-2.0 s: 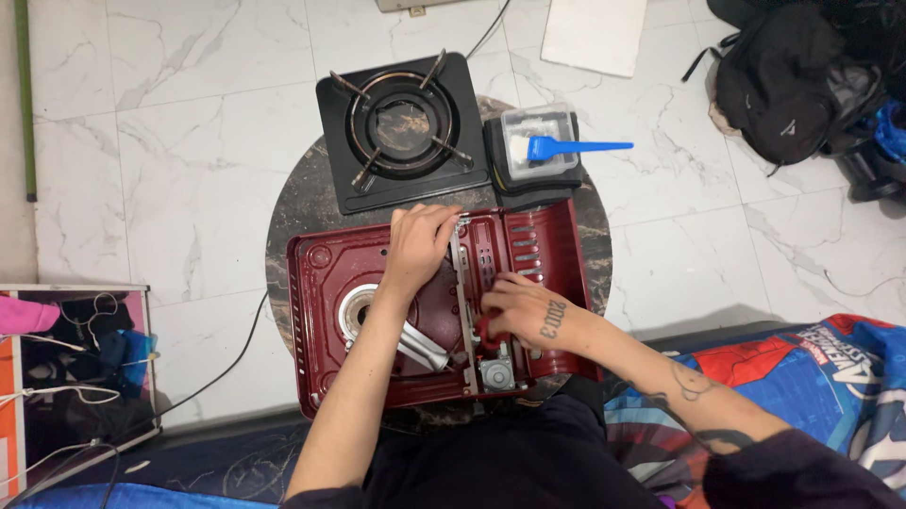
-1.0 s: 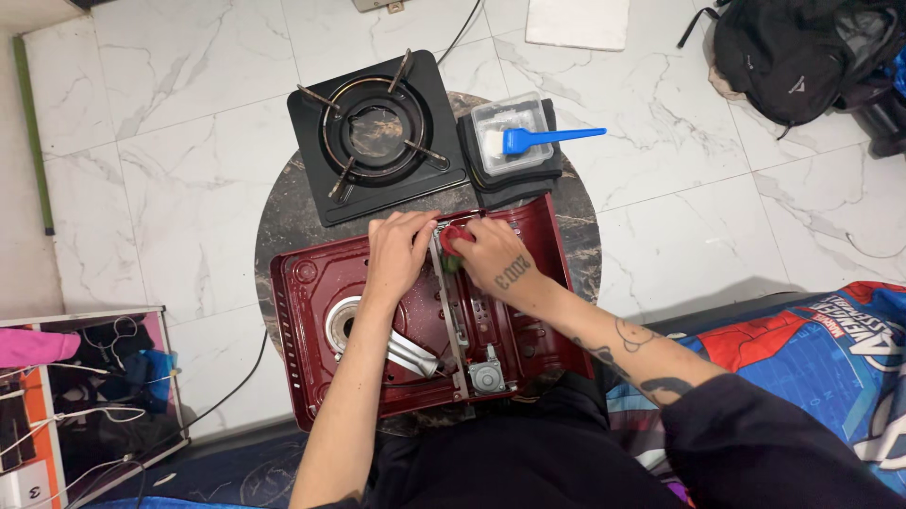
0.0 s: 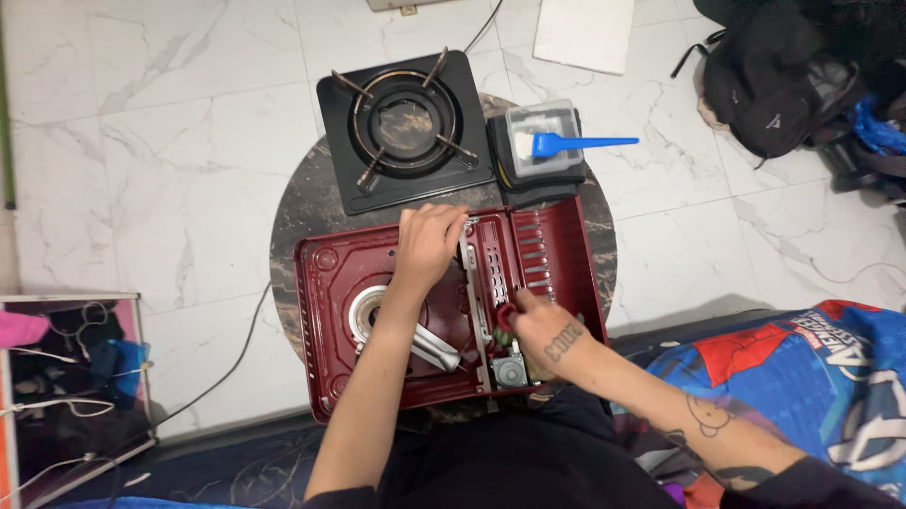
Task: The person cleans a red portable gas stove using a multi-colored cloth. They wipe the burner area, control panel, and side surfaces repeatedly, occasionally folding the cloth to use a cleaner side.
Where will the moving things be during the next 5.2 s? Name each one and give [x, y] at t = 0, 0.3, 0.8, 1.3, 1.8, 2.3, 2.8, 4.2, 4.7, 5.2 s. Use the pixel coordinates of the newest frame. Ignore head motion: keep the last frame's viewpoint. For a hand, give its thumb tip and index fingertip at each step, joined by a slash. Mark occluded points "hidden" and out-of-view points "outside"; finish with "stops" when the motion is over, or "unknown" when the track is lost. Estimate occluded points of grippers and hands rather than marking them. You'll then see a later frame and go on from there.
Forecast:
multi-colored cloth: [505, 324] [501, 251] [514, 325] [495, 278] [492, 266] [495, 272] [501, 293] [463, 219] [470, 255] [495, 374]
left hand: [464, 215]/[465, 208] [463, 218]/[465, 210] [462, 216]/[463, 211] [461, 211]/[463, 206] [464, 211]/[465, 206] [463, 212]/[466, 206] [463, 213]/[465, 205] [437, 219]/[460, 199] [442, 211]/[459, 200] [446, 208]/[459, 200]
right hand: [537, 339]/[522, 325] [505, 251]/[504, 236] [542, 339]/[533, 324] [503, 292]/[502, 280] [495, 276]/[501, 266] [498, 284]/[499, 272] [513, 307]/[496, 296] [481, 240]/[467, 216] [486, 270]/[469, 246] [513, 377]/[489, 368]

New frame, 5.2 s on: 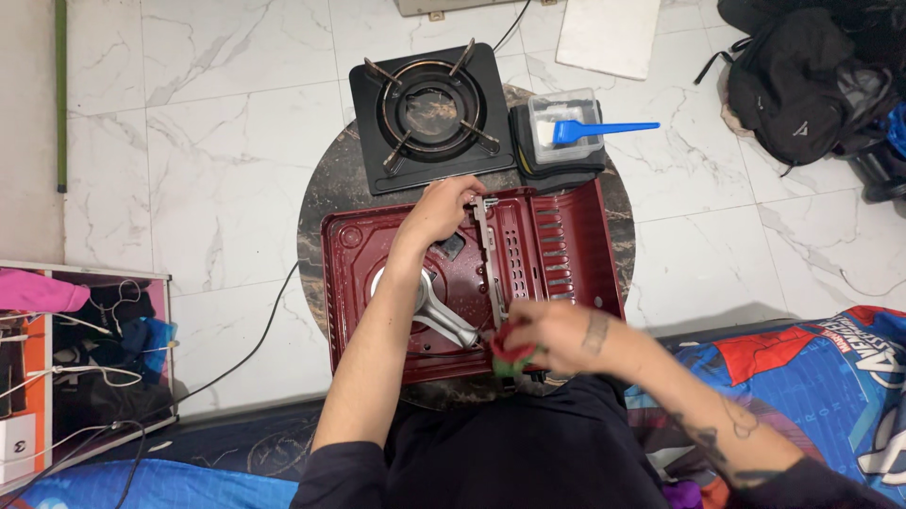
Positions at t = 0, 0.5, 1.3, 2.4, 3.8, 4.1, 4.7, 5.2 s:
multi-colored cloth: [511, 352] [496, 339] [635, 309] [529, 355] [398, 271] [342, 295] [413, 277] [440, 274]
red portable gas stove: [462, 283] [460, 287] [457, 288] [441, 288] [428, 297] [428, 297] [439, 294] [465, 297]
left hand: [468, 194]/[480, 187] [469, 194]/[481, 188] [495, 208]/[496, 179] [474, 174]/[479, 162] [394, 247]/[387, 212] [340, 270]/[318, 248] [429, 303]/[412, 284] [448, 292]/[430, 277]
right hand: [528, 356]/[506, 347] [521, 358]/[496, 337] [643, 298]/[636, 279] [534, 385]/[517, 353] [401, 280]/[400, 226] [472, 259]/[468, 226] [477, 317]/[465, 294] [513, 316]/[545, 242]

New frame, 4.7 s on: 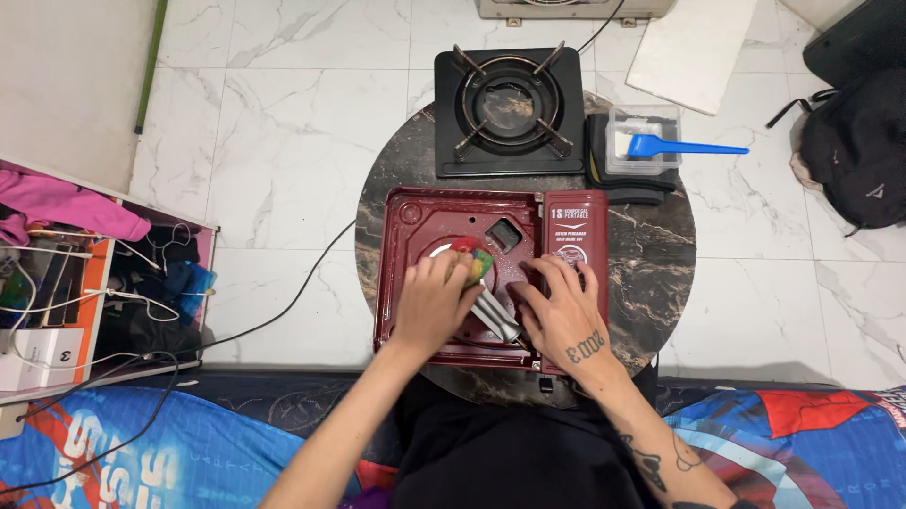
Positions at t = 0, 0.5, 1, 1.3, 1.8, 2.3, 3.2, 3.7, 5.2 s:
multi-colored cloth: [469, 260] [495, 262] [528, 275] [490, 238] [536, 256] [506, 271] [521, 282] [531, 289] [548, 302]
red portable gas stove: [493, 280] [517, 288] [537, 287] [537, 294] [537, 290] [539, 286] stops
left hand: [479, 288]/[466, 267] [499, 281]/[485, 263] [533, 289]/[532, 263] [488, 233]/[484, 231] [544, 256]/[526, 248] [503, 288]/[504, 260] [518, 321]/[554, 297] [520, 314]/[533, 302] [526, 312]/[541, 294]
right hand: [524, 310]/[516, 285] [559, 315]/[605, 247] [586, 318]/[620, 246] [585, 322]/[617, 250] [586, 319]/[615, 248] [587, 314]/[618, 245] [590, 310]/[613, 241] stops

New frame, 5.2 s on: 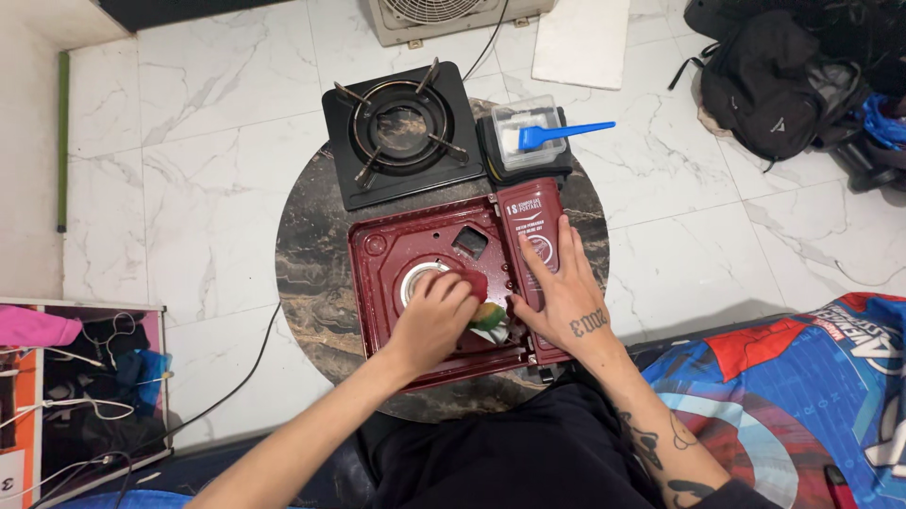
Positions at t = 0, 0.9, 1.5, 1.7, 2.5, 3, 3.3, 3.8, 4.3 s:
multi-colored cloth: [478, 304] [453, 282] [490, 279] [455, 265] [399, 238] [443, 240] [455, 253] [414, 266] [399, 273]
left hand: [460, 319]/[470, 298] [521, 327]/[499, 302] [493, 273]/[488, 274] [454, 250]/[456, 254] [394, 238]/[399, 236] [445, 237]/[439, 242] [451, 250]/[440, 260] [404, 272]/[409, 254] [401, 288]/[412, 268]

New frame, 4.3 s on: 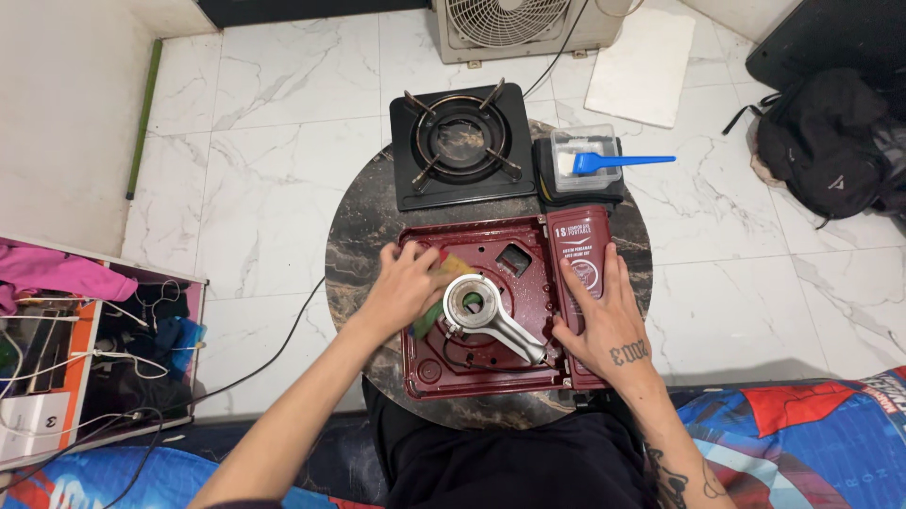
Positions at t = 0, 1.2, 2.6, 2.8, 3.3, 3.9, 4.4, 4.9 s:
multi-colored cloth: [442, 279] [434, 279] [447, 274] [455, 264] [469, 264] [491, 257] [439, 280] [454, 263]
left hand: [442, 294]/[455, 275] [414, 295]/[422, 284] [426, 281]/[441, 249] [431, 275]/[449, 242] [443, 274]/[472, 246] [483, 279]/[503, 255] [416, 299]/[415, 285] [430, 263]/[438, 248]

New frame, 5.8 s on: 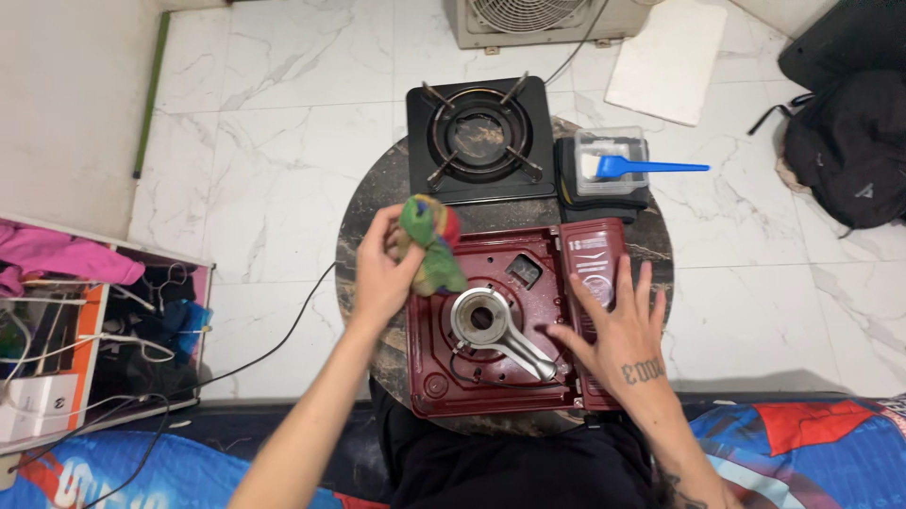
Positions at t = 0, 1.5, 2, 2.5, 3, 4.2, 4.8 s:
multi-colored cloth: [432, 243] [449, 253] [434, 270] [443, 234] [438, 362] [442, 325] [447, 287]
red portable gas stove: [517, 320] [533, 315] stops
left hand: [426, 240]/[421, 211] [419, 296]/[413, 268] [417, 293]/[416, 268] [417, 294]/[415, 268] [414, 293]/[416, 267] stops
right hand: [553, 325]/[576, 268] [467, 270]/[464, 265] [450, 288]/[442, 287] [475, 257]/[457, 240] [452, 362]/[451, 361] [450, 366]/[448, 342] [449, 343]/[447, 330]

